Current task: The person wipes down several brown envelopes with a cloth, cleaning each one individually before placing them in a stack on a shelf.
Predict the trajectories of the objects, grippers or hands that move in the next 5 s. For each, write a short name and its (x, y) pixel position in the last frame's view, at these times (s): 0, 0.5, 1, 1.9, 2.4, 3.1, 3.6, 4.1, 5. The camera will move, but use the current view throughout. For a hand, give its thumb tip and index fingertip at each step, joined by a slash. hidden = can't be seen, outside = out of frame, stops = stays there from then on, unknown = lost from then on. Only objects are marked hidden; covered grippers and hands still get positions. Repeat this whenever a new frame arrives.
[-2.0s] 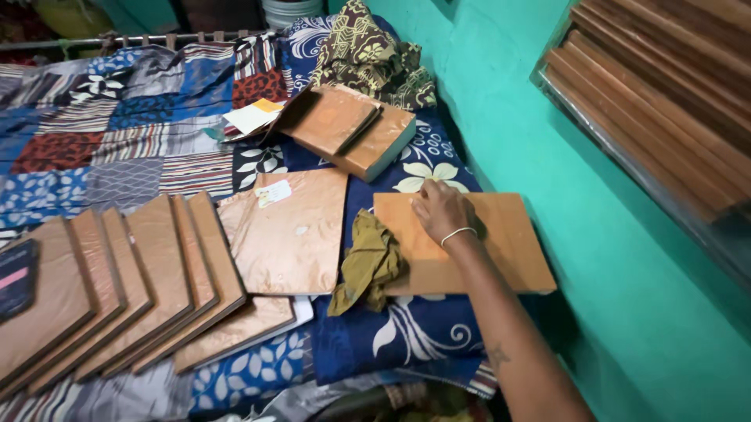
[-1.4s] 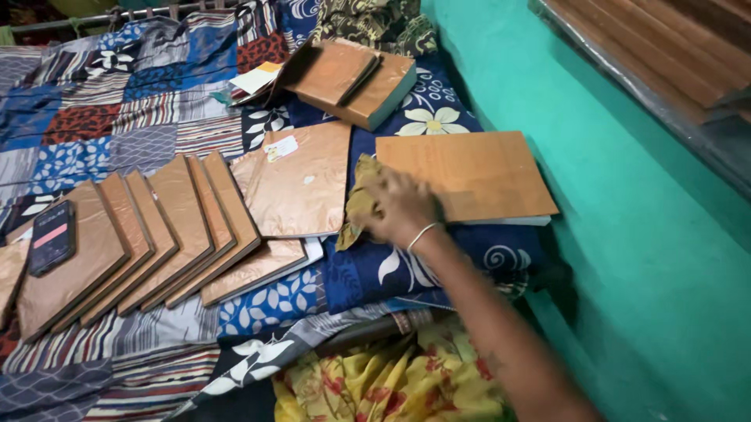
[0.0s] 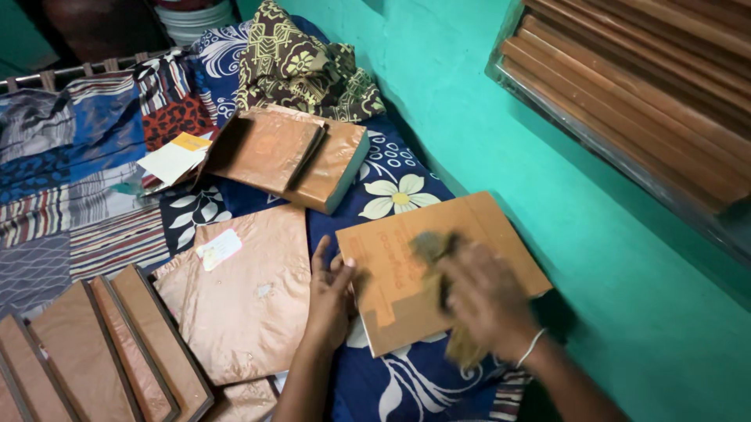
brown paper-covered book with cartoon label: (437, 270) (450, 268) (423, 283) (418, 280) (425, 277) (423, 278) (419, 275) (425, 276) (421, 268)
olive-green wiping cloth: (446, 287) (361, 287) (446, 230) (510, 274) (391, 315) (363, 270) (362, 342) (390, 274) (367, 311)
left hand: (350, 260)/(331, 236) (355, 278)/(327, 247) (345, 280)/(311, 261) (337, 283)/(311, 268) (338, 284)/(316, 269) (305, 280)/(299, 264) (265, 302)/(289, 274) (323, 275)/(298, 263) (323, 279)/(325, 264)
right hand: (452, 300)/(448, 261) (350, 303)/(357, 246) (438, 216)/(449, 200) (512, 256)/(529, 242) (389, 336)/(379, 293) (350, 273)/(342, 234) (346, 374)/(341, 352) (390, 266)/(373, 237) (367, 358)/(365, 306)

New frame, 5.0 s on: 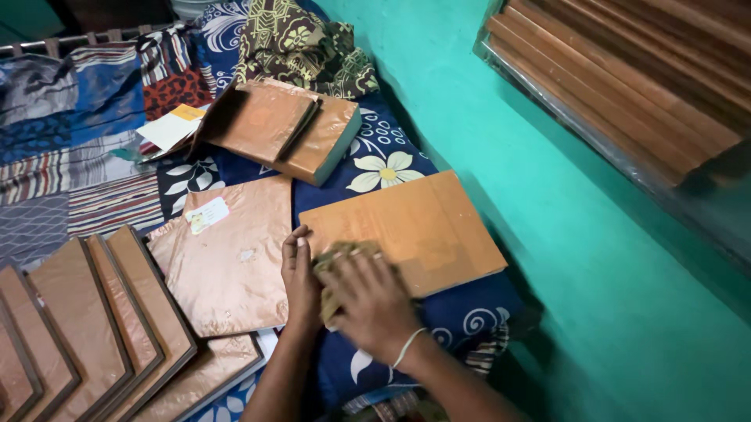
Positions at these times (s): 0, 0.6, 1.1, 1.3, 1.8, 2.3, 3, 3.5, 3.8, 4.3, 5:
brown paper-covered book with cartoon label: (399, 240) (394, 255) (405, 250) (415, 230) (391, 220) (388, 209) (382, 223) (391, 209) (380, 226) (391, 213) (376, 224)
olive-green wiping cloth: (343, 275) (482, 255) (511, 254) (513, 266) (483, 190) (345, 235) (420, 208) (343, 231) (439, 196) (338, 234) (424, 196)
left hand: (303, 244)/(306, 231) (331, 353)/(356, 288) (380, 335)/(389, 272) (388, 296)/(385, 268) (353, 244)/(350, 234) (351, 254)/(348, 245) (352, 257)/(348, 246) (347, 263)/(340, 247) (346, 262)/(338, 241) (340, 265)/(337, 247) (341, 258)/(334, 238)
right hand: (335, 314)/(336, 266) (481, 254)/(488, 229) (523, 254)/(517, 242) (524, 257)/(522, 242) (486, 198)/(498, 168) (345, 268)/(341, 231) (416, 198)/(413, 180) (348, 262)/(336, 235) (435, 180)/(429, 165) (333, 260)/(328, 226) (423, 177)/(417, 165)

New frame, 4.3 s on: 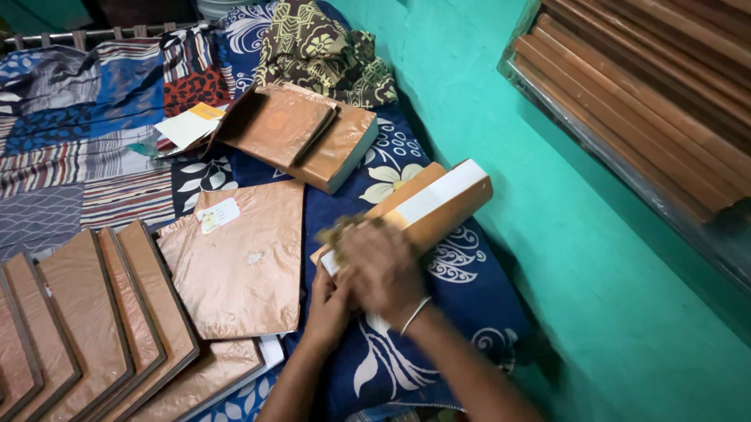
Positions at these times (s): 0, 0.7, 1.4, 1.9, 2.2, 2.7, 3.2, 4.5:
brown paper-covered book with cartoon label: (405, 220) (390, 232) (406, 217) (397, 231) (404, 247) (398, 253) (407, 249) (403, 251)
olive-green wiping cloth: (352, 240) (440, 206) (344, 264) (480, 208) (518, 197) (455, 203) (385, 263) (413, 251)
left hand: (350, 270)/(348, 252) (353, 264)/(346, 242) (351, 279)/(341, 251) (371, 290)/(368, 272) (375, 311)/(380, 277) (401, 323)/(365, 257) (401, 324)/(342, 247) (370, 290)/(340, 251)
right hand: (345, 266)/(342, 232) (441, 187)/(435, 174) (343, 282)/(336, 250) (494, 172)/(494, 176) (544, 170)/(540, 164) (424, 219)/(426, 190) (382, 290)/(373, 252) (410, 278)/(396, 242)

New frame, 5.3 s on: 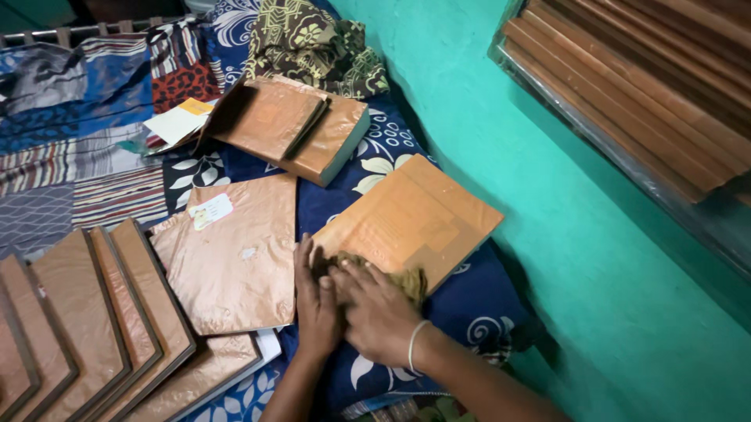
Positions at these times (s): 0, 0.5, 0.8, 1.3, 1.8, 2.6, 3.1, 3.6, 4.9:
brown paper-covered book with cartoon label: (401, 240) (393, 254) (396, 249) (395, 255) (418, 211) (392, 252) (395, 247) (397, 253) (389, 255)
olive-green wiping cloth: (378, 281) (407, 176) (448, 194) (487, 241) (521, 249) (436, 211) (362, 236) (409, 262) (411, 216)
left hand: (329, 274)/(305, 240) (358, 279)/(300, 244) (362, 276)/(296, 242) (349, 260)/(347, 250) (372, 266)/(409, 243) (294, 257)/(292, 238) (293, 257)/(299, 234) (319, 266)/(299, 241) (312, 264)/(296, 238)
right hand: (346, 330)/(341, 299) (395, 189)/(395, 156) (438, 209)/(446, 174) (490, 250)/(486, 218) (521, 250)/(529, 223) (414, 203)/(421, 172) (335, 241)/(331, 202) (396, 265)/(387, 229) (399, 198)/(399, 166)

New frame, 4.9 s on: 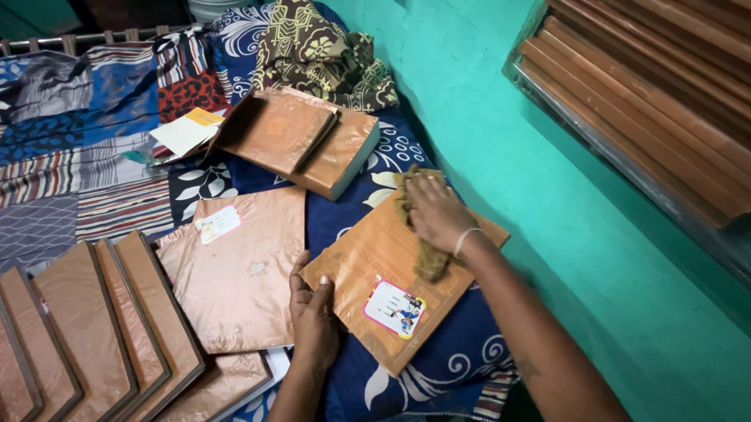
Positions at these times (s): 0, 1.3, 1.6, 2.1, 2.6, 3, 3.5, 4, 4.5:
brown paper-covered book with cartoon label: (405, 270) (410, 264) (410, 275) (412, 269) (417, 271) (413, 274) (413, 280) (416, 273) (422, 274)
olive-green wiping cloth: (425, 229) (360, 277) (412, 215) (479, 236) (507, 204) (409, 299) (437, 208) (346, 268) (366, 315)
left hand: (327, 279)/(310, 251) (336, 285)/(292, 257) (338, 282)/(296, 254) (337, 281)/(296, 253) (339, 282)/(300, 253) (332, 286)/(303, 258) (335, 285)/(307, 257) (306, 281)/(304, 258) (274, 290)/(296, 259)
right hand: (413, 211)/(412, 178) (344, 269)/(344, 238) (404, 197)/(403, 177) (464, 208)/(472, 202) (505, 193)/(527, 181) (403, 314)/(393, 267) (432, 215)/(426, 187) (328, 292)/(305, 252) (357, 355)/(323, 321)

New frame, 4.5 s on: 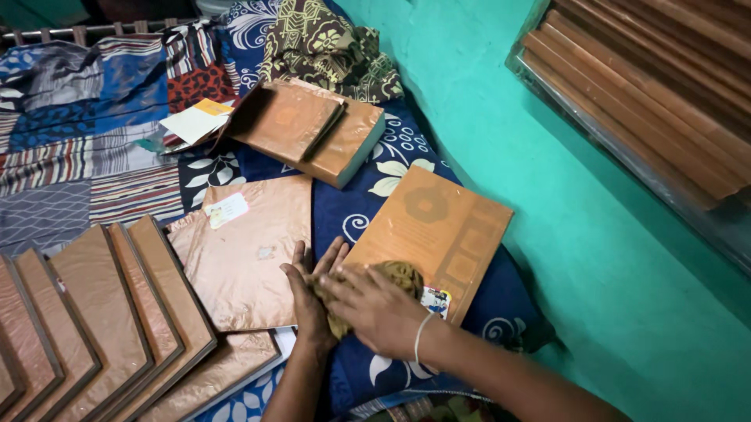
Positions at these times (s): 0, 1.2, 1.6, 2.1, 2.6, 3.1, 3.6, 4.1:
brown paper-covered book with cartoon label: (422, 256) (431, 242) (428, 242) (411, 247) (416, 224) outside outside outside
olive-green wiping cloth: (370, 291) (420, 341) (281, 290) (257, 269) (257, 269) hidden hidden hidden
left hand: (280, 268)/(300, 240) (292, 261)/(311, 237) (310, 269)/(333, 252) (348, 267)/(335, 251) (336, 252)/(320, 225) outside outside outside
right hand: (359, 332)/(327, 298) (401, 384)/(400, 368) (302, 323)/(281, 277) (472, 208)/(485, 187) (520, 232)/(514, 211) outside outside outside

